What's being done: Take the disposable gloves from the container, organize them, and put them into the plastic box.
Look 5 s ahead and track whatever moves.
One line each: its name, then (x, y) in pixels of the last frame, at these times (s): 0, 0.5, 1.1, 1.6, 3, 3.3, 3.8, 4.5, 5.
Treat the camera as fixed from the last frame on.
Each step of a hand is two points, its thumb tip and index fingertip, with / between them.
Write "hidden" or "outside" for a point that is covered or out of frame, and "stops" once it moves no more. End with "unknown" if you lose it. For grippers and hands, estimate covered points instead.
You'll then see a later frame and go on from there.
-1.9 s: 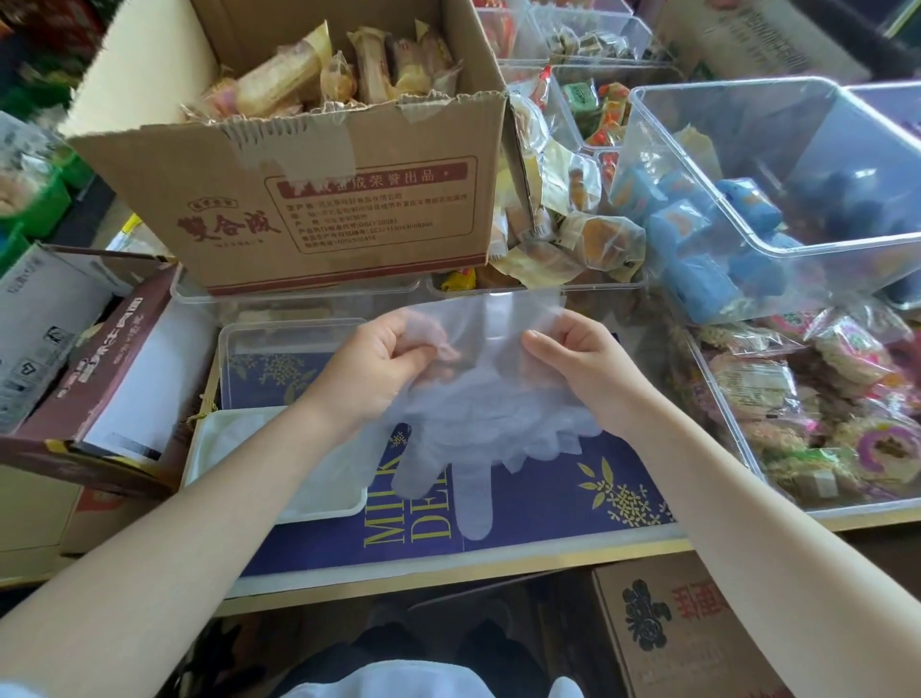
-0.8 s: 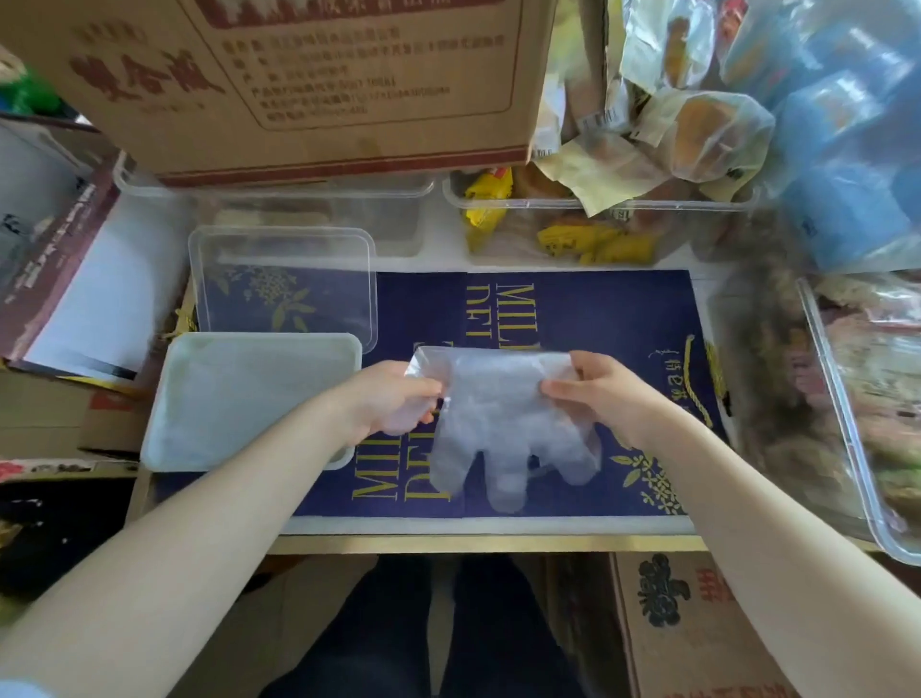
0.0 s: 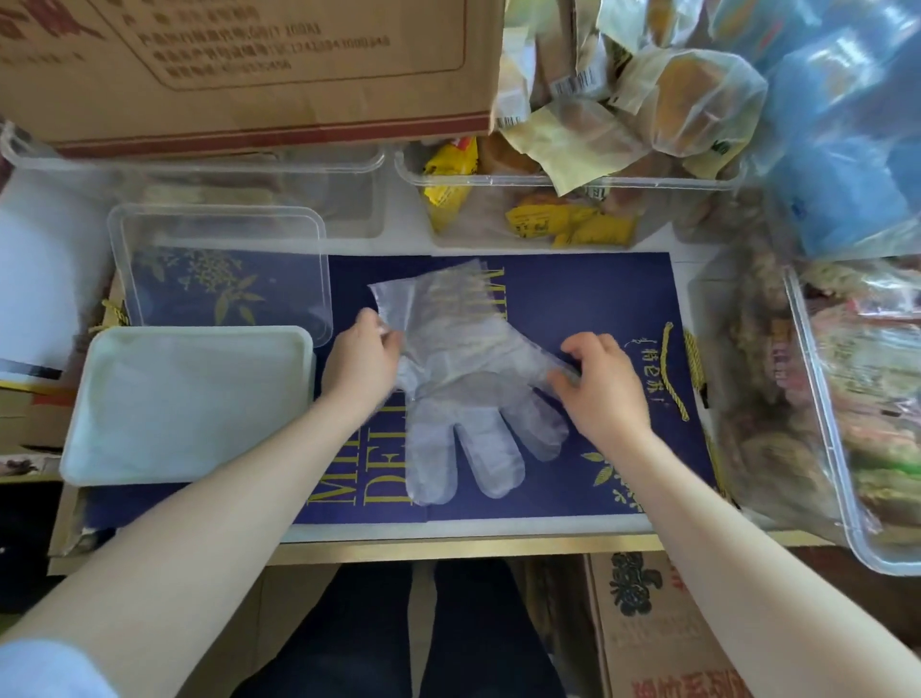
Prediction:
translucent disposable gloves: (463, 374) (466, 369) (468, 364) (465, 367) (497, 360) (502, 333) (498, 398) (484, 390) (460, 393)
left hand: (392, 325)/(379, 327) (466, 392)/(446, 333) (473, 400)/(435, 320) (469, 399)/(432, 318) (437, 344)/(435, 336) (424, 324)/(434, 309) (395, 366)/(410, 378) (456, 355)/(463, 349) (449, 361)/(427, 295)
right hand: (554, 370)/(564, 353) (513, 433)/(538, 395) (478, 439)/(487, 388) (499, 337)/(519, 303) (545, 356)/(539, 353) (551, 334)/(536, 328) (560, 342)/(548, 366) (529, 393)/(525, 365) (469, 359)/(494, 376)

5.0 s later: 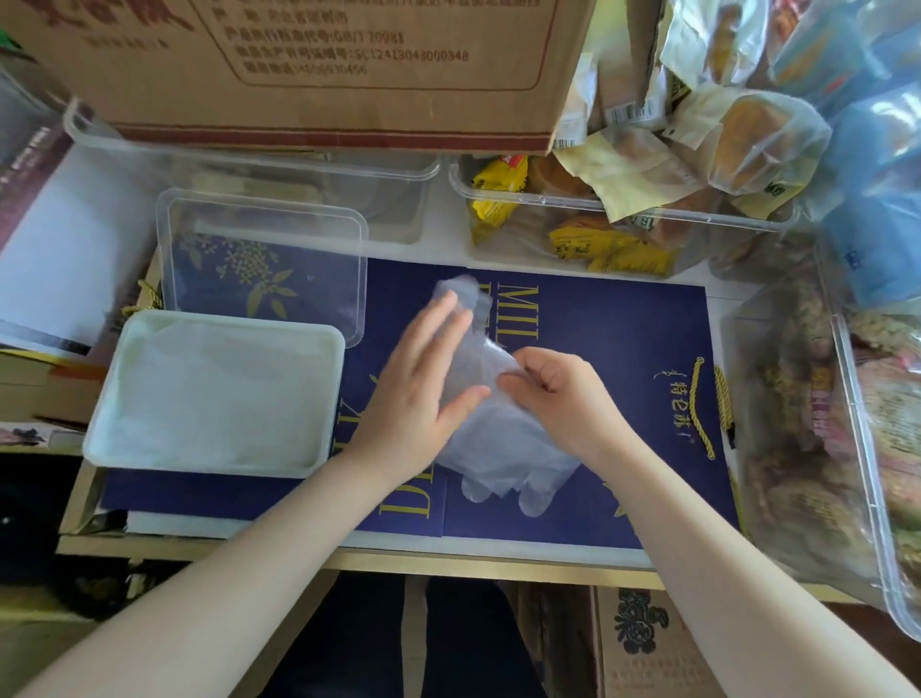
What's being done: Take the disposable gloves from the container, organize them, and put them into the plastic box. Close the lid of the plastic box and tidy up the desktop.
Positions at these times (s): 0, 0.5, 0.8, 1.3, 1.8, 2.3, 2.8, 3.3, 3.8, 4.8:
translucent disposable gloves: (492, 410) (365, 412) (244, 401) (237, 402) (248, 393) (270, 400) (265, 397) (212, 402) hidden hidden
white plastic box: (216, 393) (216, 393) (216, 393) (216, 393) (216, 393) (216, 393) (216, 393) (216, 393) (220, 399) (243, 403)
clear plastic lid: (262, 263) (262, 263) (262, 263) (262, 263) (262, 263) (262, 263) (230, 275) (213, 388) (228, 403) (248, 405)
left hand: (485, 377)/(468, 308) (369, 343)/(372, 359) (171, 315)/(199, 345) (224, 441)/(221, 383) (189, 376)/(234, 347) (211, 453)/(250, 375) (212, 438)/(236, 382) (35, 337)/(108, 344) (77, 415)/(70, 357) (147, 375)/(136, 333)
right hand: (501, 376)/(526, 396) (402, 379)/(406, 369) (318, 366)/(322, 373) (307, 355)/(317, 350) (285, 440)/(284, 431) (322, 303)/(322, 290) (333, 288)/(314, 283) (346, 406)/(313, 408) (344, 352)/(354, 320) (343, 352)/(338, 333)

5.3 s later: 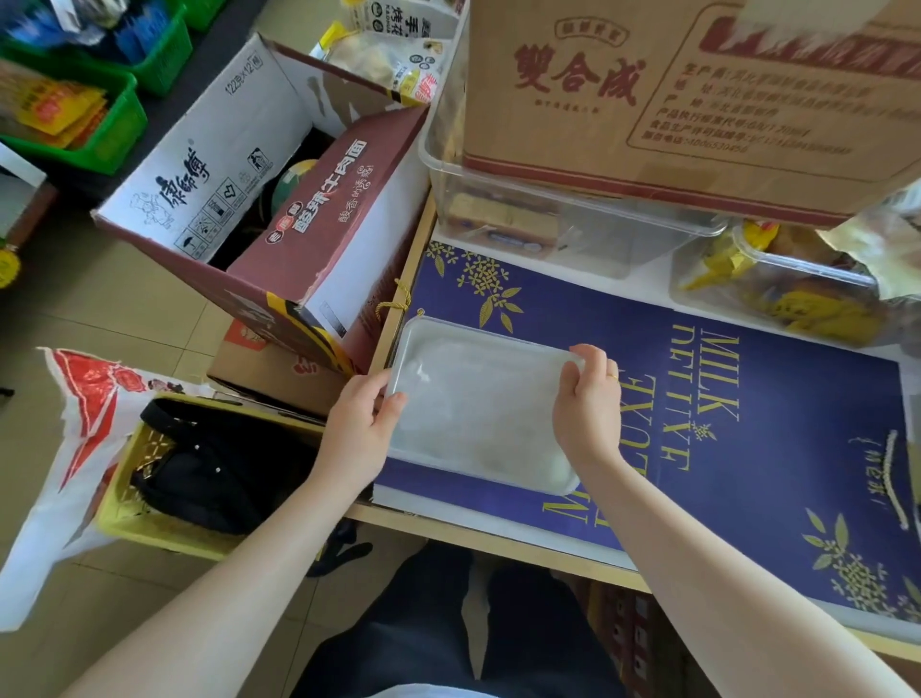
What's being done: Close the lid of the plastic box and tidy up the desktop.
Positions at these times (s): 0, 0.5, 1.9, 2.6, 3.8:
white plastic box: (482, 406) (484, 406) (517, 408) (510, 362) (550, 471)
clear plastic lid: (482, 403) (484, 403) (518, 403) (512, 357) (552, 466)
left hand: (398, 386)/(398, 363) (437, 318)/(434, 313) (435, 347)/(440, 362) (453, 309)/(457, 291) (513, 377)/(489, 344)
right hand: (579, 362)/(572, 350) (540, 337)/(562, 349) (613, 359)/(591, 397) (616, 369)/(588, 368) (532, 308)/(550, 354)

